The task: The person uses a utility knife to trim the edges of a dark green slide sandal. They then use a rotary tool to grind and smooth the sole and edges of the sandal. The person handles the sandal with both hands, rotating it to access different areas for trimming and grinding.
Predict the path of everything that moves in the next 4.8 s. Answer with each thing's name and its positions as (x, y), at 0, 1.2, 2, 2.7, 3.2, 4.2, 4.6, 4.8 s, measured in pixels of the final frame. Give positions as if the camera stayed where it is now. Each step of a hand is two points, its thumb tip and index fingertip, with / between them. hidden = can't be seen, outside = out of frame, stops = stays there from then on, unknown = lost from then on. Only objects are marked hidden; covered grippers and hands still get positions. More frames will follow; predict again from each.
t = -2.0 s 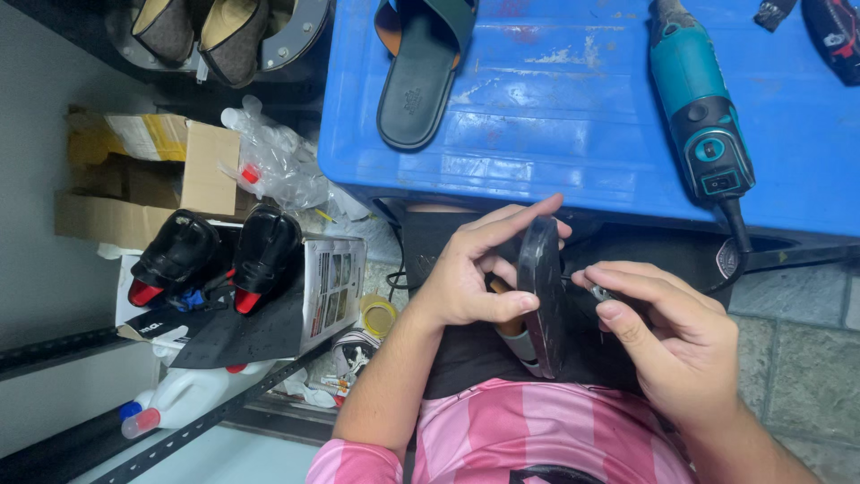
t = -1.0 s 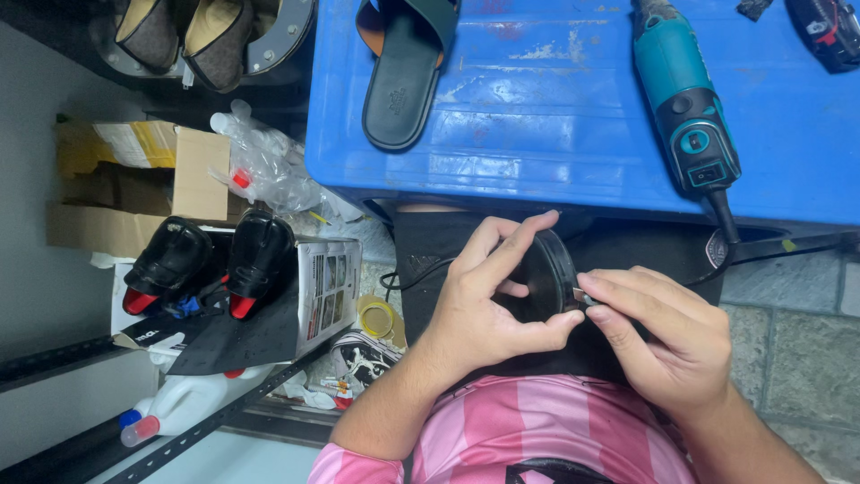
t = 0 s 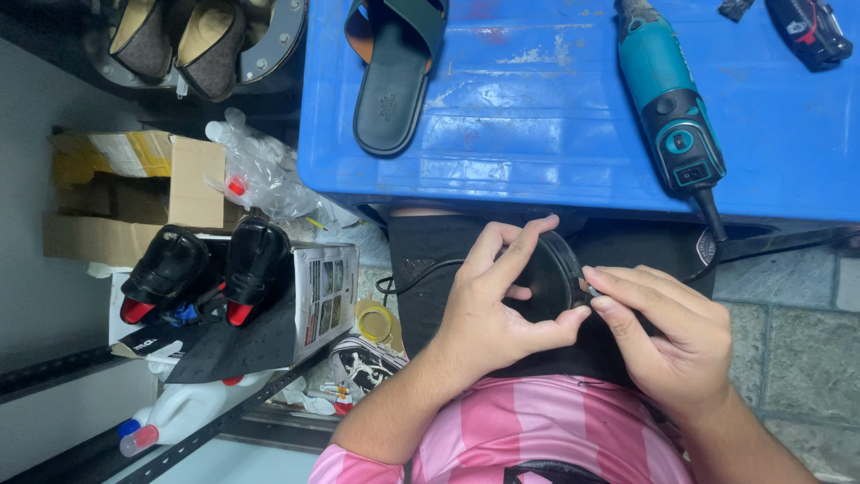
dark green slide sandal: (551, 280) (560, 285) (565, 288) (566, 290) (567, 290) (492, 291) (500, 295) (508, 303)
small utility knife: (593, 292) (604, 293) (610, 293) (611, 292) (612, 292) (533, 296) (541, 298) (575, 283)
left hand: (582, 318)/(559, 215) (592, 324)/(567, 223) (596, 325)/(572, 226) (598, 328)/(576, 230) (595, 330)/(575, 232) (520, 314)/(486, 235) (523, 316)/(496, 241) (533, 325)/(479, 232)
right hand: (599, 294)/(595, 267) (611, 298)/(606, 271) (619, 298)/(611, 271) (621, 301)/(611, 272) (624, 300)/(611, 271) (541, 298)/(533, 271) (547, 300)/(541, 273) (579, 278)/(570, 254)

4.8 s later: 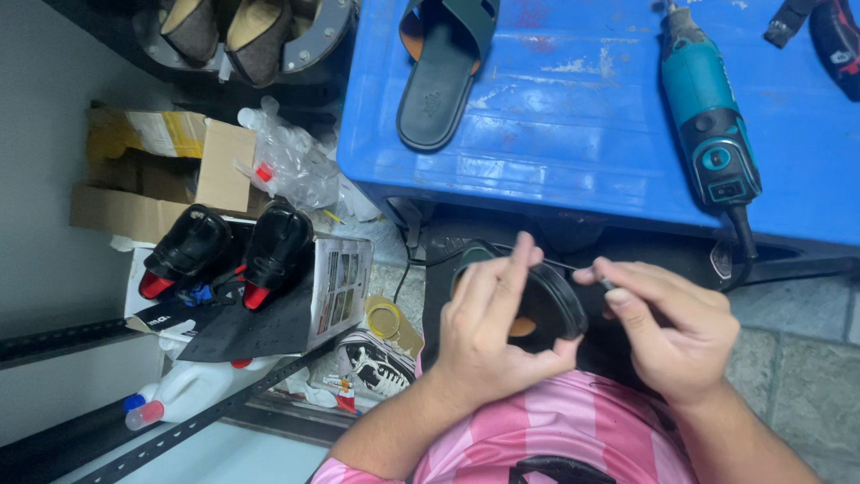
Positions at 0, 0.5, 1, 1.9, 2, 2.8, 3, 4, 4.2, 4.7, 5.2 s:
dark green slide sandal: (544, 302) (510, 277) (517, 281) (543, 280) (543, 280) (539, 276) (536, 271) (543, 270) (544, 270) (546, 276) (550, 280)
small utility knife: (609, 289) (637, 305) (614, 303) (604, 302) (604, 302) (596, 297) (594, 295) (599, 288) (599, 287) (601, 293) (603, 298)
left hand: (565, 327)/(524, 229) (538, 315)/(504, 222) (552, 322)/(515, 230) (597, 332)/(535, 235) (597, 332)/(535, 235) (593, 325)/(530, 233) (587, 323)/(526, 230) (595, 315)/(541, 223) (599, 312)/(542, 225) (597, 319)/(545, 232) (597, 323)/(547, 235)
right hand: (613, 284)/(606, 260) (665, 285)/(622, 259) (620, 312)/(594, 277) (609, 307)/(603, 275) (609, 306)/(604, 274) (600, 301)/(597, 270) (602, 299)/(595, 271) (604, 294)/(598, 262) (608, 294)/(602, 262) (609, 301)/(601, 269) (608, 304)/(600, 273)

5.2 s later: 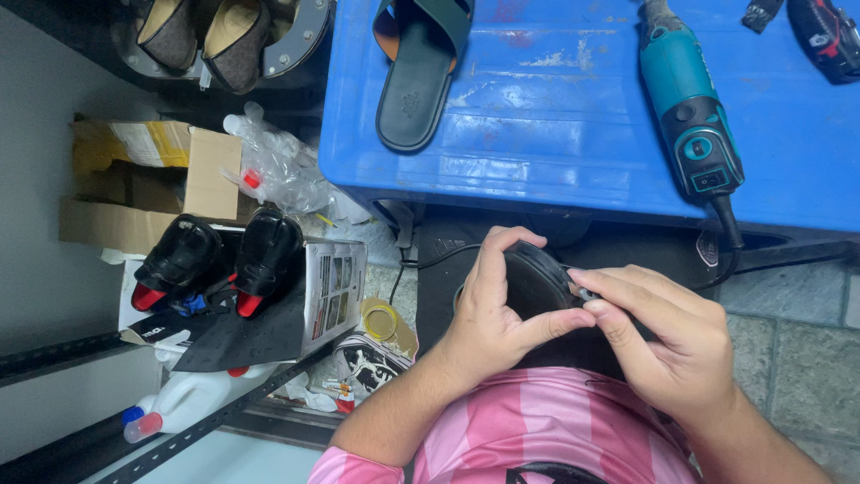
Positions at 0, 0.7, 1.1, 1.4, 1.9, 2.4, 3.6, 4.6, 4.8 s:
dark green slide sandal: (535, 280) (523, 278) (514, 274) (515, 273) (520, 277) (522, 280) (541, 292) (526, 284) (527, 284)
small utility knife: (587, 296) (577, 300) (562, 293) (564, 294) (568, 298) (571, 300) (606, 283) (581, 300) (583, 297)
left hand: (583, 321)/(530, 234) (567, 327)/(526, 241) (559, 317)/(521, 230) (562, 318)/(521, 237) (564, 324)/(524, 241) (566, 324)/(526, 243) (585, 335)/(540, 243) (575, 321)/(528, 243) (576, 321)/(529, 244)
right hand: (592, 302)/(583, 270) (580, 301)/(574, 272) (566, 294)/(560, 266) (565, 295)/(562, 267) (568, 299)/(565, 271) (574, 300)/(568, 272) (609, 285)/(599, 254) (589, 309)/(576, 274) (590, 307)/(577, 273)

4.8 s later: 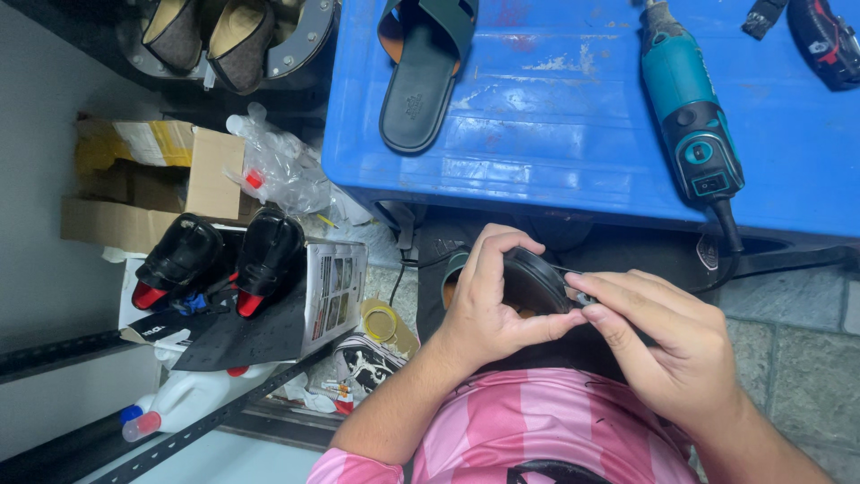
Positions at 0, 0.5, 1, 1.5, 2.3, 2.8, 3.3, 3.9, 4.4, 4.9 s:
small utility knife: (585, 298) (586, 299) (588, 303) (597, 306) (562, 301) stops
left hand: (578, 322)/(531, 245) (584, 324)/(536, 252) (583, 325)/(541, 256) (581, 322)/(545, 255) (559, 315)/(523, 255) (561, 319)/(526, 259) (561, 318)/(528, 263) (562, 322)/(529, 265) stops
right hand: (592, 309)/(579, 274) (594, 308)/(581, 277) (597, 312)/(584, 281) (602, 310)/(592, 280) (566, 307)/(556, 277) (570, 310)/(559, 281) stops

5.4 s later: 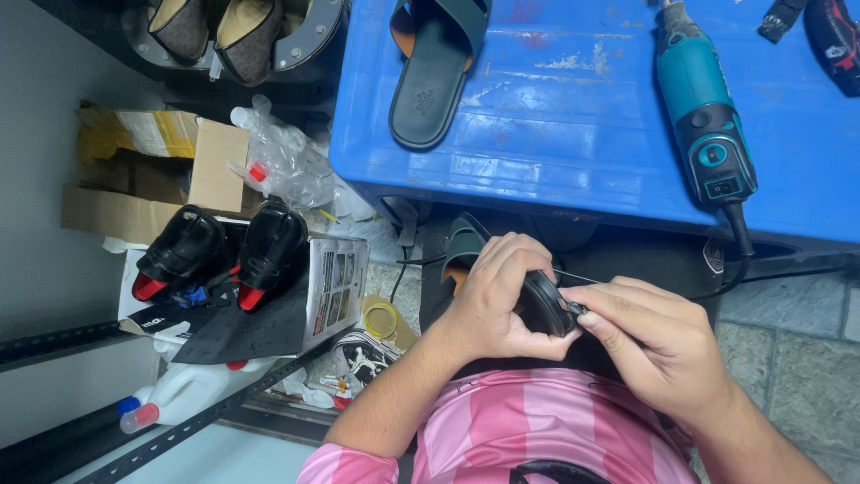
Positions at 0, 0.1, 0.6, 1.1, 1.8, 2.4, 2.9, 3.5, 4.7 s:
dark green slide sandal: (539, 302) (539, 303) (542, 308) (542, 309) (545, 308) (546, 312) (511, 309) (516, 313) (520, 315)
small utility knife: (576, 309) (578, 309) (581, 322) (581, 322) (583, 320) (583, 321) (543, 326) (547, 329) (551, 327)
left hand: (571, 331)/(545, 274) (574, 330)/(545, 275) (578, 340)/(547, 286) (577, 341)/(547, 288) (575, 341)/(548, 286) (578, 346)/(551, 289) (543, 327)/(516, 279) (544, 324)/(514, 287) (551, 324)/(520, 289)
right hand: (585, 317)/(571, 289) (587, 317)/(573, 289) (588, 328)/(575, 301) (589, 328)/(577, 303) (591, 326)/(576, 299) (593, 328)/(578, 301) (548, 331)/(537, 303) (552, 337)/(540, 310) (558, 336)/(543, 309)

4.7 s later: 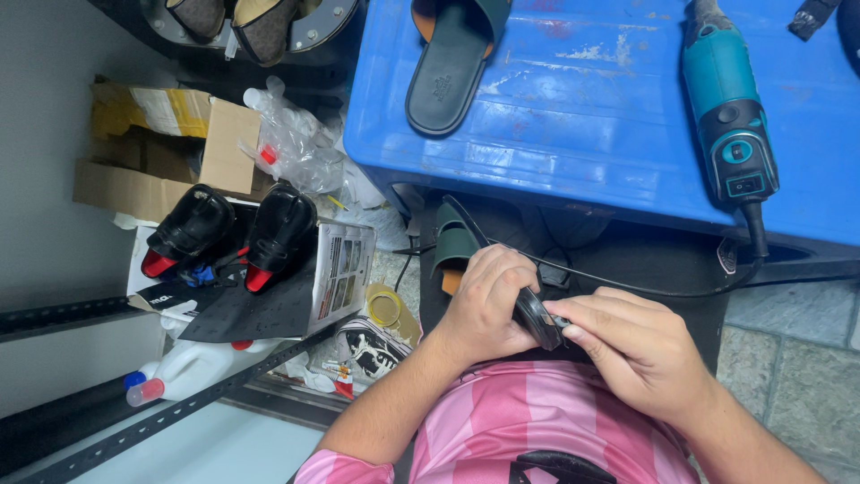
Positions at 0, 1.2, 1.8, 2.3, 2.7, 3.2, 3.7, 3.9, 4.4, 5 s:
dark green slide sandal: (529, 309) (541, 266) (601, 134) (571, 53) (573, 29) (566, 42) (563, 48) (562, 50) (557, 53) (547, 72)
small utility knife: (562, 323) hidden (695, 262) (665, 199) (645, 182) (638, 182) (625, 184) (621, 184) (605, 185) (587, 173)
left hand: (560, 320)/(531, 283) (564, 385)/(540, 355) (585, 129)/(605, 137) (564, 67)/(580, 84) (579, 29)/(568, 49) (570, 45)/(552, 6) (564, 56)/(543, 14) (563, 58)/(542, 15) (552, 61)/(536, 14) (531, 51)/(524, 10)
right hand: (568, 331)/(554, 304) (619, 294)/(621, 279) (628, 227)/(663, 193) (653, 214)/(656, 161) (639, 196)/(649, 165) (623, 187)/(633, 155) (614, 188)/(625, 158) (613, 189)/(622, 157) (599, 190)/(607, 160) (584, 185)/(591, 147)

